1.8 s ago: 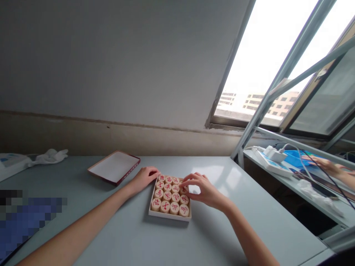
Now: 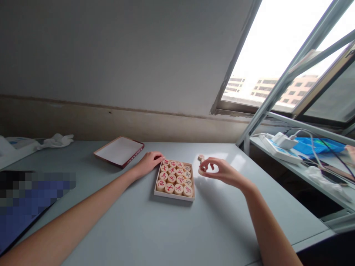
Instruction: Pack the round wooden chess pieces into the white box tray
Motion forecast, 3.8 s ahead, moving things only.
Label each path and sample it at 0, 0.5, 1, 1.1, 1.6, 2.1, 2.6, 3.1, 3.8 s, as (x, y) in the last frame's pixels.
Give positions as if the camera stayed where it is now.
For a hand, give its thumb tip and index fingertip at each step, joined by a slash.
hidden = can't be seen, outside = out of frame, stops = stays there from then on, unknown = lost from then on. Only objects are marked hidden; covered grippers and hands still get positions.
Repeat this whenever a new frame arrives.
round wooden chess piece: (202, 169) (212, 166) stops
round wooden chess piece: (188, 191) (187, 191) (214, 171) (216, 171) (219, 171) (222, 171) hidden hidden (228, 167)
right hand: (202, 171)/(200, 169) (189, 196)/(186, 189) (213, 171)/(211, 167) (211, 167)/(209, 160) (201, 158)/(197, 151) (219, 172)/(218, 160) (207, 161)/(209, 150) (208, 157)/(202, 149) (182, 168)/(174, 164)

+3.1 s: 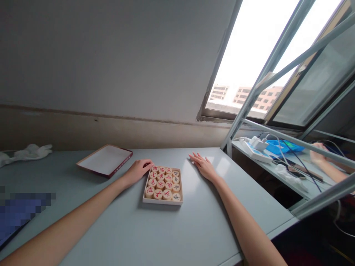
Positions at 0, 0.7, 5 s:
round wooden chess piece: (169, 185) (169, 185) (209, 167)
right hand: (195, 162)/(190, 155) (170, 175)/(162, 171) (205, 166)/(201, 165)

